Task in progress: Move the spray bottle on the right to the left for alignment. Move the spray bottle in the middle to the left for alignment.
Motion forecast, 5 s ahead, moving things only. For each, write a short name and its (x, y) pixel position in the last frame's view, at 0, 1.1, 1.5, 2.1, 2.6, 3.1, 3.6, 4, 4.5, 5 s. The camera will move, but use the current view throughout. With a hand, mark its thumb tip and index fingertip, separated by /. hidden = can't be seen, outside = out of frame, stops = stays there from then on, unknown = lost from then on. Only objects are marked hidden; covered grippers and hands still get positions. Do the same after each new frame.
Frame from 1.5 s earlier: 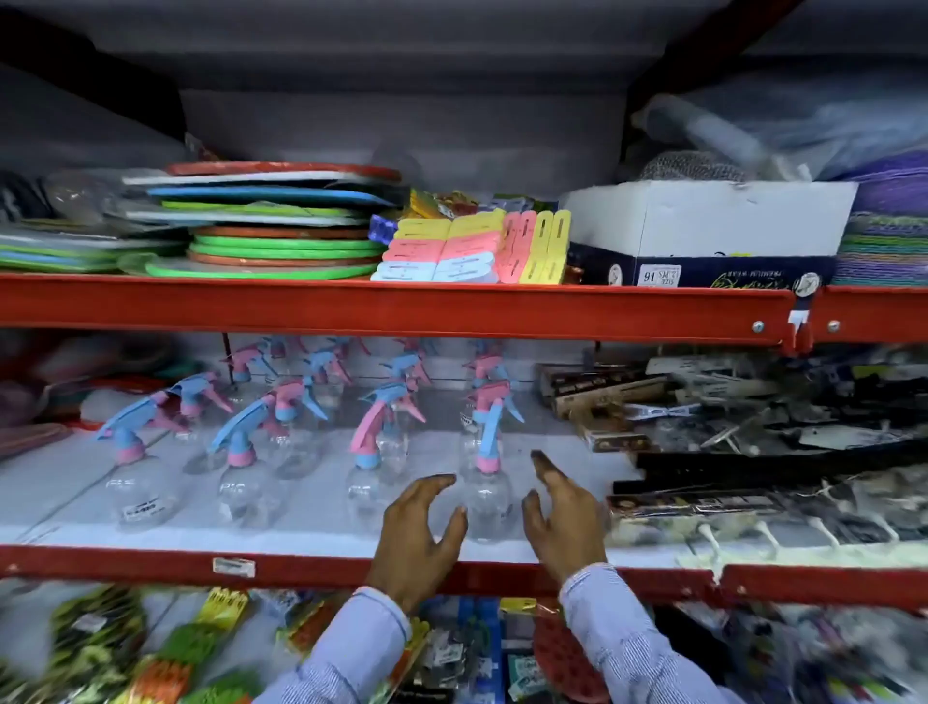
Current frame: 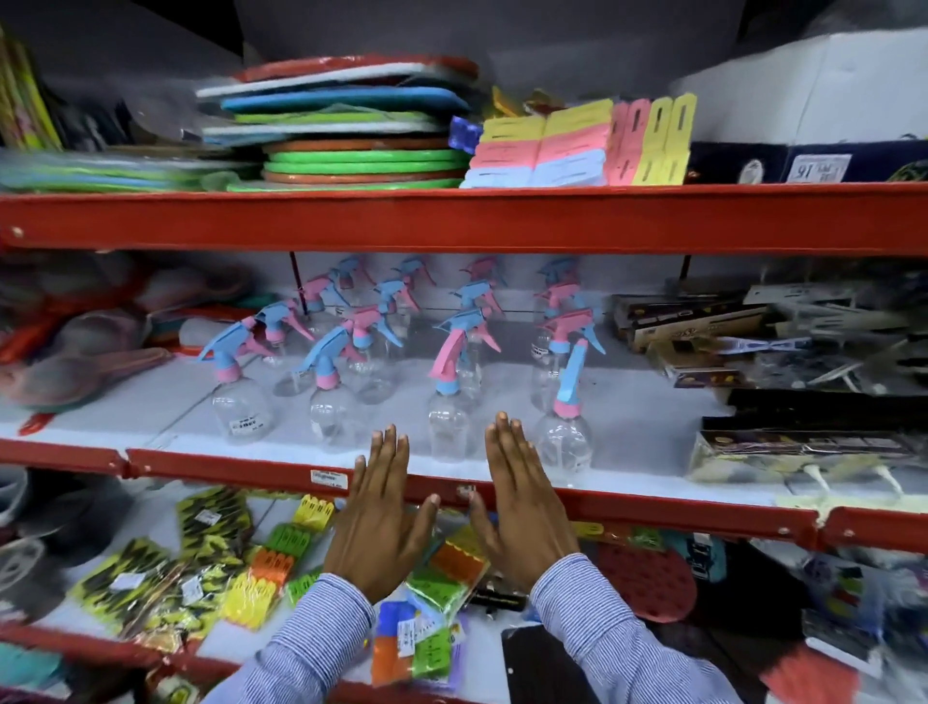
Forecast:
left hand: (433, 497)/(404, 437) (411, 458)/(416, 408) (372, 488)/(359, 425) (282, 476)/(274, 420) (294, 435)/(300, 388) (285, 452)/(299, 401) (238, 490)/(230, 430) (179, 470)/(173, 415) (186, 433)/(204, 387) (159, 440)/(179, 398)
right hand: (473, 490)/(492, 426) (463, 464)/(470, 414) (429, 481)/(447, 418) (326, 456)/(354, 408) (343, 431)/(359, 389) (344, 447)/(357, 400) (286, 474)/(308, 416) (220, 464)/(238, 408) (243, 431)/(257, 389) (238, 438)/(261, 397)

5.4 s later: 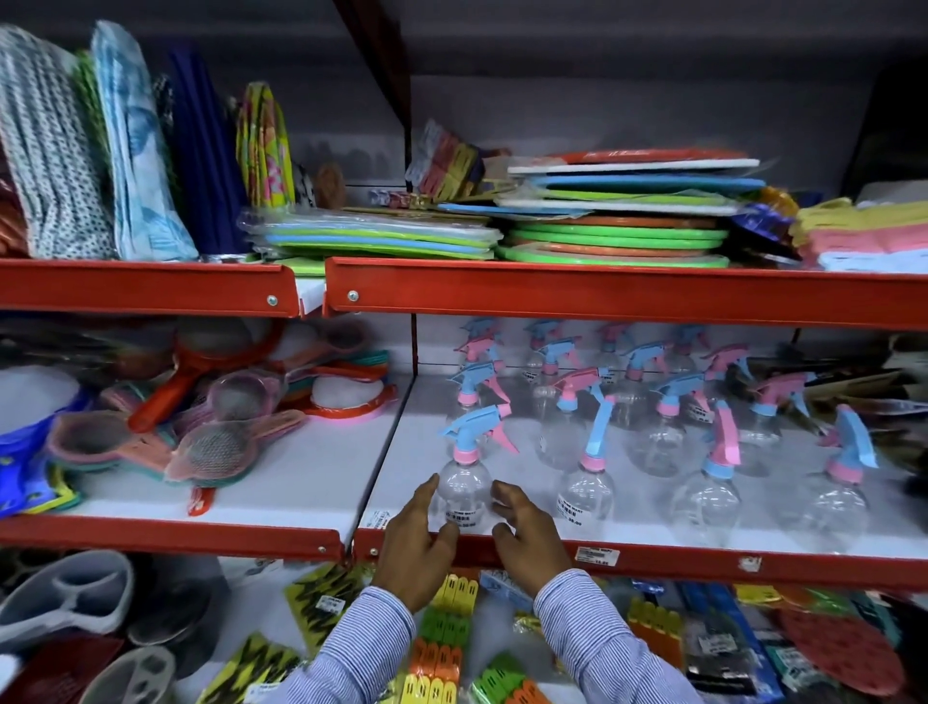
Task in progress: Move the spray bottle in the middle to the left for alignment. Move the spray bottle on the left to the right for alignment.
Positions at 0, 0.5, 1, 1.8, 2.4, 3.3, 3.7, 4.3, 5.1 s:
left hand: (454, 521)/(451, 472) (451, 523)/(441, 470) (505, 534)/(514, 494) (601, 531)/(561, 476) (600, 538)/(580, 482) (708, 561)/(693, 505) (735, 550)/(699, 501) (736, 548)/(693, 500) (749, 548)/(697, 495)
right hand: (500, 525)/(492, 483) (499, 530)/(494, 484) (617, 551)/(608, 517) (627, 542)/(618, 492) (631, 548)/(614, 497) (770, 552)/(764, 505) (754, 549)/(729, 497) (759, 551)/(733, 496) (762, 554)/(737, 506)

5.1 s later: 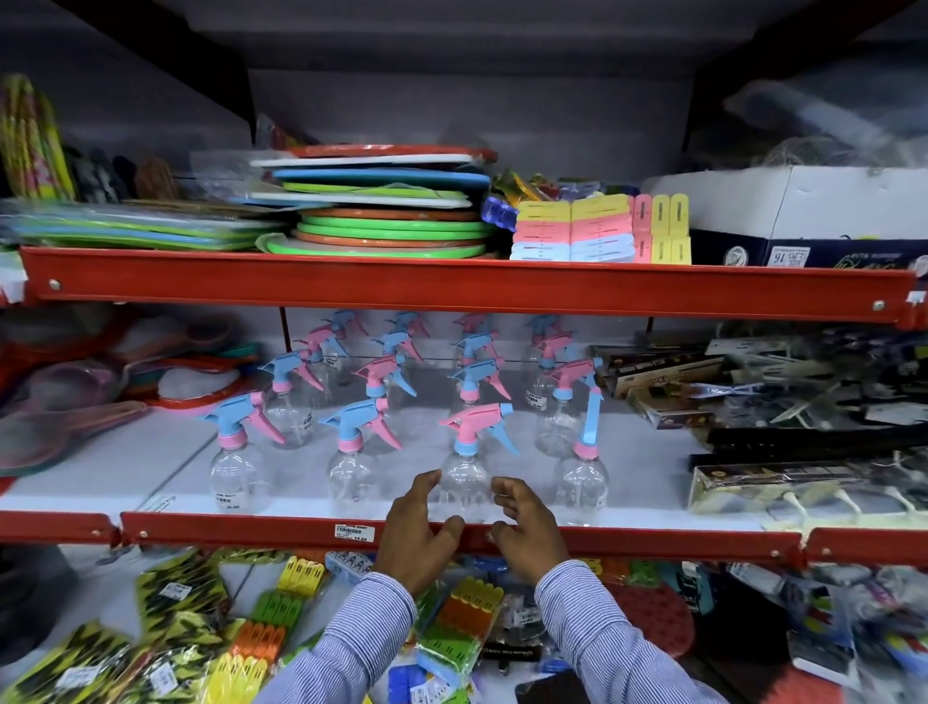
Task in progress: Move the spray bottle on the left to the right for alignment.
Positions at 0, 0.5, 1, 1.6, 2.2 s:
left hand: (457, 519)/(442, 473) (445, 524)/(430, 467) (571, 530)/(559, 485) (590, 511)/(561, 466) (589, 514)/(569, 470)
right hand: (499, 526)/(490, 482) (525, 530)/(509, 490) (611, 520)/(616, 472) (618, 523)/(616, 481) (613, 528)/(606, 484)

